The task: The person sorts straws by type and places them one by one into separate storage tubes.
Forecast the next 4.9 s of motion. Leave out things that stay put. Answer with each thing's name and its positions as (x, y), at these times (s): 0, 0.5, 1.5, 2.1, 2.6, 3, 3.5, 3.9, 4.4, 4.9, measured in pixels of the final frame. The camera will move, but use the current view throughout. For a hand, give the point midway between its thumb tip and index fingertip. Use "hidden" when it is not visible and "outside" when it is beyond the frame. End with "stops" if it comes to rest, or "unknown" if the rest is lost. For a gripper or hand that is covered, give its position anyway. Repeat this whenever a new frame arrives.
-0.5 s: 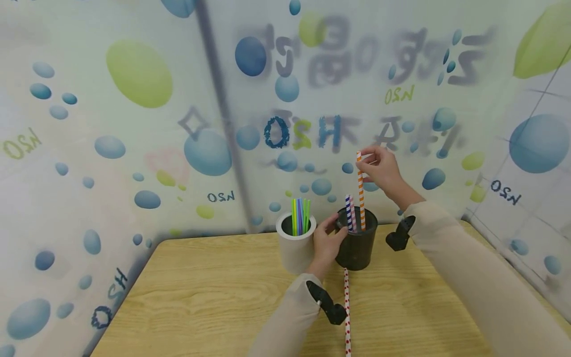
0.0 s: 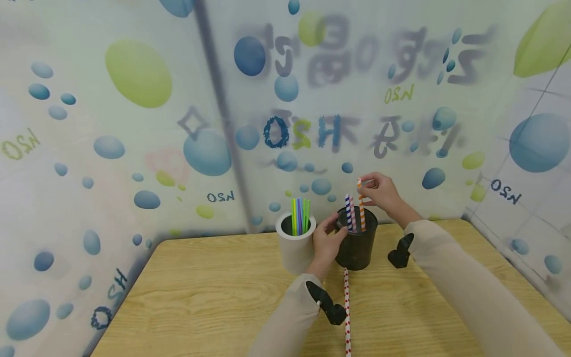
right hand: (355, 185) (356, 197) (354, 201) (367, 224) (367, 254) (355, 271) (346, 276) (343, 276) stops

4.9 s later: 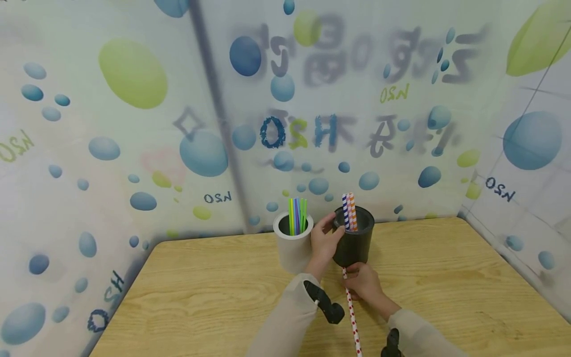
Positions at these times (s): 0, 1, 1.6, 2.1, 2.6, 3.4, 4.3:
white straw with red hearts: (352, 311) (365, 308) (372, 293) (378, 276) (377, 238) (373, 182) (359, 202)
right hand: (340, 278) (347, 268) (356, 249) (362, 233) (365, 199) (370, 147) (352, 180)

